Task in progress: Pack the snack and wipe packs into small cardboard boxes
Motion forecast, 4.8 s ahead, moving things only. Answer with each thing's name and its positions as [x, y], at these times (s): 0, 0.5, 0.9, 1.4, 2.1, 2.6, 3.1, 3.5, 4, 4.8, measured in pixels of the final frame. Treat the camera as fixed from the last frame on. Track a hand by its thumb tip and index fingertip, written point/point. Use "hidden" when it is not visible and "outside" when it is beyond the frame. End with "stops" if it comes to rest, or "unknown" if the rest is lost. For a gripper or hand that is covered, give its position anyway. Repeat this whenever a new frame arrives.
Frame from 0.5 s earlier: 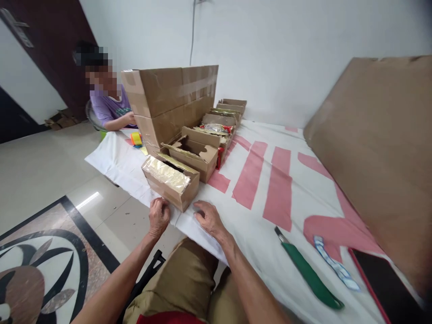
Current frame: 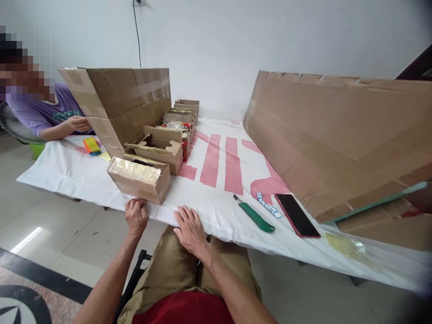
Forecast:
left hand: [144, 206]/[146, 206] [143, 206]/[146, 206] [141, 205]/[144, 203] [141, 205]/[144, 203] [141, 206]/[145, 203] [140, 208]/[144, 204] [142, 209]/[147, 205] [129, 204]/[126, 194] [128, 192]/[118, 186] [128, 193]/[121, 187]
right hand: [174, 230]/[172, 213] [174, 231]/[172, 213] [179, 221]/[173, 215] [180, 222]/[174, 216] [182, 221]/[176, 218] [183, 239]/[181, 234] [173, 245]/[173, 240] [180, 209]/[178, 202] [168, 206]/[168, 191] [168, 209]/[164, 194]

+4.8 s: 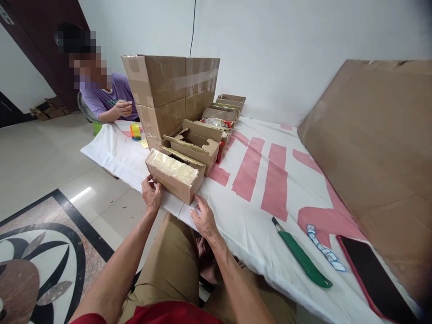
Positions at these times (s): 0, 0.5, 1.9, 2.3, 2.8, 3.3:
green utility knife: [301, 256] [301, 256] [274, 204] [278, 209] stops
left hand: [157, 183]/[152, 176] [157, 186]/[152, 176] [158, 188]/[151, 174] [158, 188]/[150, 174] [159, 188]/[151, 175] [207, 217]/[215, 212]
right hand: [191, 210]/[190, 194] [192, 208]/[190, 194] [269, 208]/[266, 201] [234, 213]/[234, 202] stops

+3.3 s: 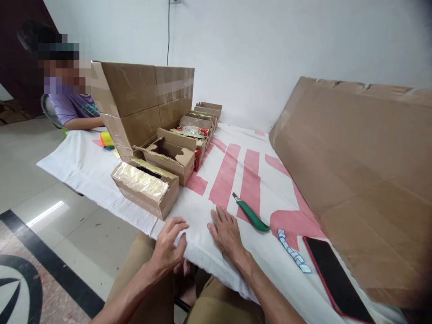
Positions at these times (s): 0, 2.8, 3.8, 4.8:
left hand: [179, 232]/[187, 226] [222, 208]/[222, 196] [170, 228]/[178, 220] [147, 211]/[133, 195]
right hand: [211, 223]/[211, 212] [205, 205]/[202, 202] stops

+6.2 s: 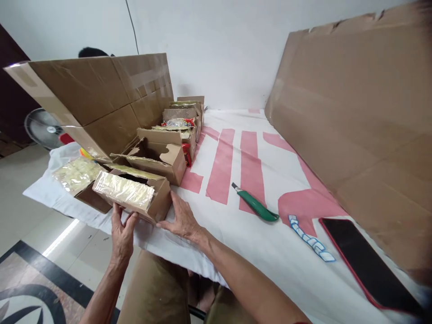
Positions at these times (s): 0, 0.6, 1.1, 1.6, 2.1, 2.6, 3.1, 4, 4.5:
open small cardboard box with yellow-taped flaps: [134, 193] [140, 188] [142, 180] [144, 178] [146, 179] [145, 179] [145, 181] [146, 178] [147, 177]
left hand: [137, 209]/[120, 196] [148, 204]/[128, 194] [154, 199]/[133, 186] [158, 197]/[137, 183] [158, 198]/[137, 187] [153, 200]/[133, 186] [161, 212]/[144, 197] [159, 202]/[138, 189] [159, 202]/[138, 189]
right hand: [155, 225]/[168, 189] [162, 216]/[173, 187] [165, 207]/[172, 180] [169, 203]/[175, 178] [183, 171]/[187, 161] [180, 177]/[177, 177] [174, 187]/[173, 182] [193, 154]/[195, 150] unknown

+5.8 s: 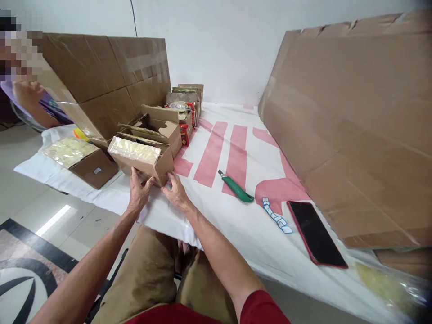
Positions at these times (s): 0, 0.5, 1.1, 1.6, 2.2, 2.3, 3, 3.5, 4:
open small cardboard box with yellow-taped flaps: [140, 158] [144, 156] [142, 157] [140, 153] [133, 154] stops
sealed small cardboard box with yellow-taped top: [81, 161] [81, 161] [81, 161] [81, 161] [81, 161] [81, 161] [67, 172] [125, 197] [173, 195]
open small cardboard box with notched flaps: [155, 131] [158, 128] [152, 127] [150, 123] [154, 126] stops
left hand: [153, 178]/[135, 166] [155, 175]/[136, 163] [126, 197]/[123, 183] [152, 183]/[141, 166] [55, 159]/[32, 150] [56, 152]/[35, 148] [31, 170]/[32, 173] [80, 209]/[87, 197] [136, 192]/[139, 183]
right hand: [161, 189]/[163, 171] [159, 190]/[164, 171] [163, 189]/[161, 190] [158, 182]/[161, 172] [118, 194]/[116, 183] [109, 193]/[108, 177] [85, 191]/[89, 173] [151, 220]/[158, 196] [198, 231]/[206, 206]

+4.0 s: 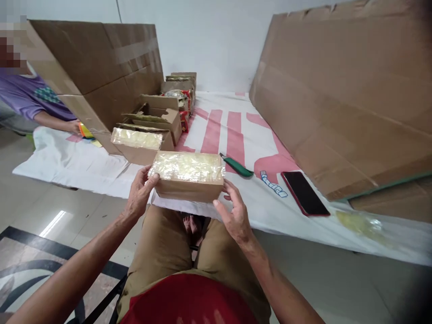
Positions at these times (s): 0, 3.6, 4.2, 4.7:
green utility knife: [236, 166] [236, 166] [242, 170] [247, 173]
sealed small cardboard box with yellow-taped top: [188, 175] [206, 172] stops
right hand: [215, 200]/[219, 180] [224, 193]/[227, 181] [237, 171]/[236, 168] [243, 173]/[241, 170]

